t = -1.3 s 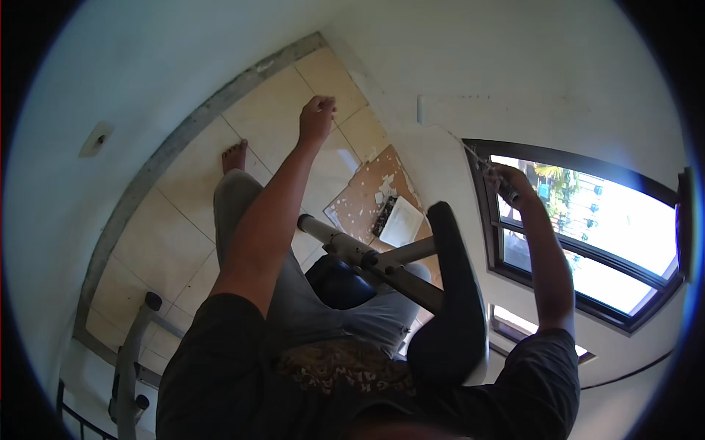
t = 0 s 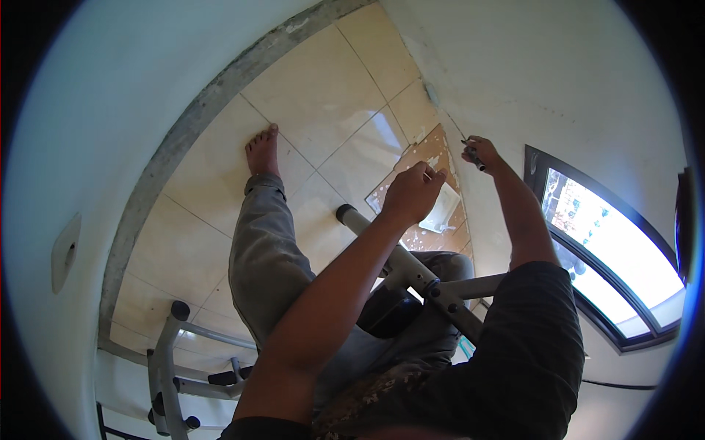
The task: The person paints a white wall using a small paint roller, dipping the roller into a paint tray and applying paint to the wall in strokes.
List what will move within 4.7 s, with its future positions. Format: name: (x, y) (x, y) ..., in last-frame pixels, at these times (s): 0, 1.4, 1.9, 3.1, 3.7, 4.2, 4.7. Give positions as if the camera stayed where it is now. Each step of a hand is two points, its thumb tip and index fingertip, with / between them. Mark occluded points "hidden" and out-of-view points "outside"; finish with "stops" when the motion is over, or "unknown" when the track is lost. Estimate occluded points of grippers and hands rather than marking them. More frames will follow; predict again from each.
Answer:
long-handled blue mini paint roller: (455, 126) (491, 160) (514, 180) (501, 172) (482, 153) (484, 140) (578, 192)
left hand: (444, 173)/(430, 180) (427, 158)/(429, 175) (412, 151)/(423, 168) (408, 162)/(412, 176) (409, 161)/(413, 173) (413, 156)/(415, 167) (439, 143)/(442, 156)
right hand: (467, 142)/(465, 138) (500, 178)/(500, 170) (526, 208)/(525, 198) (512, 198)/(511, 190) (493, 174)/(493, 168) (497, 164)/(496, 157) (591, 244)/(591, 232)

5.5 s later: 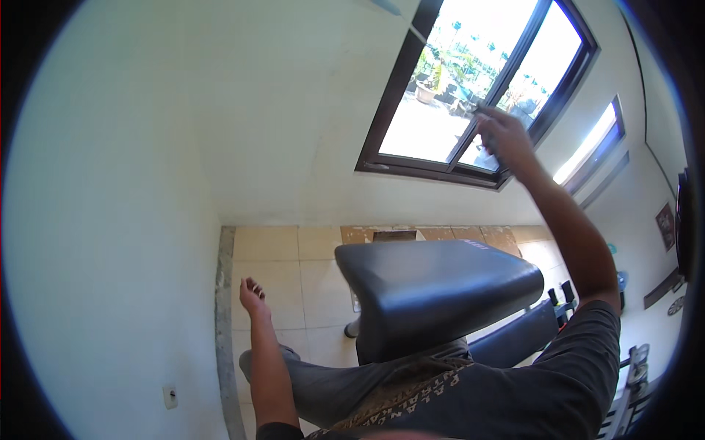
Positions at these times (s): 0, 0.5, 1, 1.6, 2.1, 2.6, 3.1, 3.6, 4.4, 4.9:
long-handled blue mini paint roller: (449, 71) (423, 57) (380, 85) (358, 143) (348, 176) (340, 145) (346, 130) (315, 129) (315, 77) (290, 163)
left hand: (242, 280)/(250, 280) (346, 38)/(344, 57) (382, 90)/(379, 100) (362, 149)/(367, 160) (352, 187)/(356, 201) (345, 151)/(339, 169) (352, 137)/(347, 157) (320, 135)/(314, 155) (315, 78)/(315, 103) (290, 171)/(286, 195)
right hand: (481, 116)/(475, 116) (421, 98)/(414, 96) (376, 135)/(374, 128) (352, 188)/(353, 200) (341, 226)/(341, 234) (356, 234)/(359, 237) (376, 239)/(378, 234) (380, 239)/(376, 239) (377, 241)/(376, 239) (374, 242)/(376, 239)

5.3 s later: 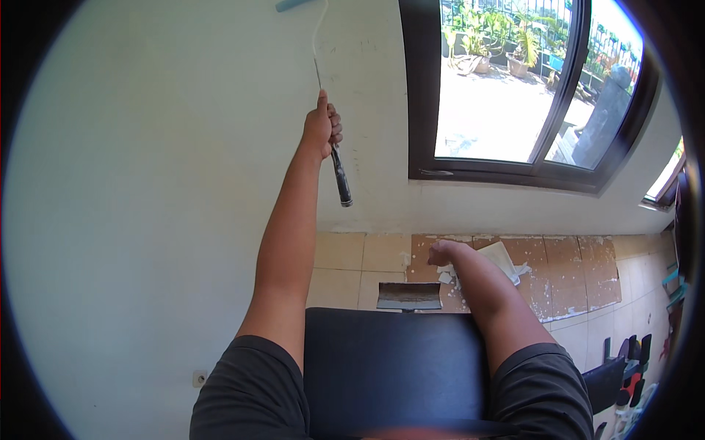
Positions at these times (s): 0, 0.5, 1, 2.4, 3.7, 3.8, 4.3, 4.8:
long-handled blue mini paint roller: (322, 92) (367, 183) (423, 194) (289, 185) (320, 227) (319, 226) (266, 195) (223, 144)
left hand: (323, 91)/(325, 118) (368, 188)/(374, 210) (389, 261)/(373, 259) (297, 185)/(303, 195) (321, 225)/(319, 233) (320, 223)/(317, 232) (268, 193)/(258, 204) (225, 145)/(212, 156)
right hand: (428, 265)/(434, 260) (382, 257)/(382, 251) (451, 243)/(458, 243) (398, 248)/(409, 255) (419, 260)/(422, 261) stops

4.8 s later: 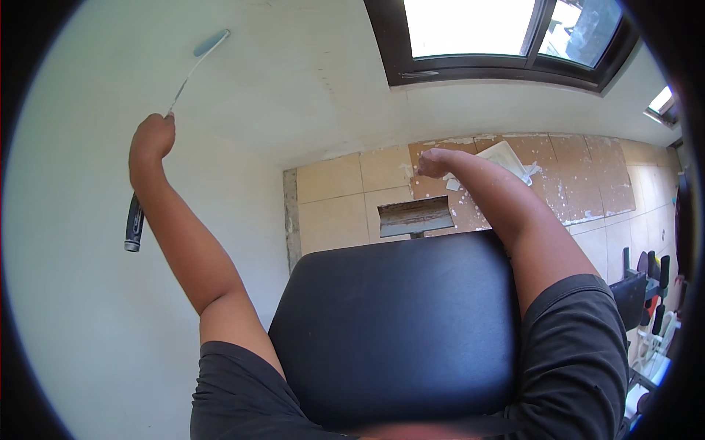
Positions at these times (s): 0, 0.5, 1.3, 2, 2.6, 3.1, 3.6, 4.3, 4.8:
long-handled blue mini paint roller: (169, 115) (238, 148) (140, 88) (277, 117) (286, 123) (285, 139) (281, 160) (266, 100) (240, 76)
left hand: (171, 116)/(163, 132) (245, 145)/(239, 150) (148, 84)/(148, 102) (281, 125)/(284, 133) (291, 130)/(297, 141) (287, 145)/(291, 153) (284, 164)/(288, 174) (273, 108)/(282, 120) (249, 79)/(263, 94)

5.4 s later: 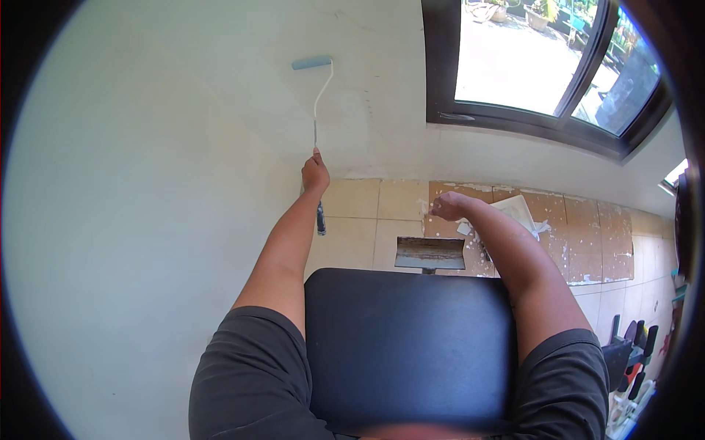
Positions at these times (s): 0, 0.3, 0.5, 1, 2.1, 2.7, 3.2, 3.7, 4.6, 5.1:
long-handled blue mini paint roller: (316, 143) (311, 99) (305, 105) (312, 143) (334, 182) (313, 174) (318, 168) (299, 152) (326, 136) (332, 175)
left hand: (316, 147)/(321, 164) (314, 108)/(326, 129) (310, 116)/(319, 137) (312, 148)/(317, 164) (335, 178)/(333, 189) (315, 175)/(312, 188) (322, 161)/(324, 170) (302, 151)/(302, 162) (334, 111)/(341, 118) (339, 144)/(345, 150)

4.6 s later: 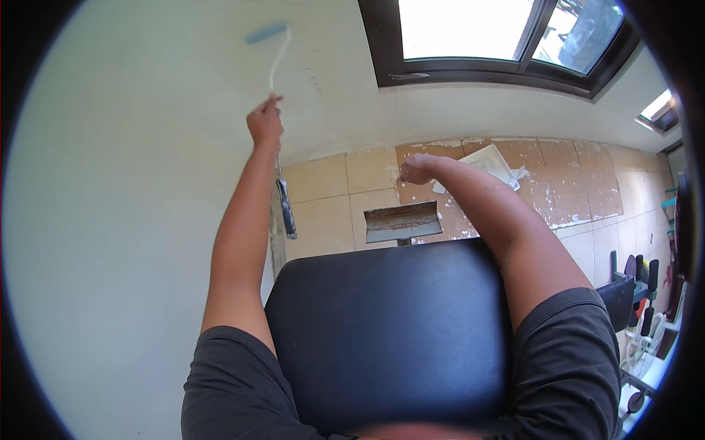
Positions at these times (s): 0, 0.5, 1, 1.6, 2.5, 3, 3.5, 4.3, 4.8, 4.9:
long-handled blue mini paint roller: (273, 123) (290, 161) (261, 145) (272, 162) (297, 154) (296, 104) (298, 116) (281, 127) (305, 158) (310, 168)
left hand: (276, 96)/(285, 102) (290, 128)/(298, 133) (262, 113)/(271, 117) (278, 127)/(286, 134) (294, 117)/(300, 123) (284, 60)/(299, 63) (321, 164)/(326, 176) (300, 163)/(303, 185) (321, 195)/(321, 209) (324, 200)/(323, 214)
right hand: (406, 181)/(404, 177) (407, 180)/(406, 178) (409, 178)/(406, 177) (405, 179)/(404, 178) (404, 180)/(403, 176) (318, 183)/(329, 192) (316, 207)/(322, 212) (386, 182)/(399, 184) (391, 176)/(402, 180) (391, 175)/(402, 179)

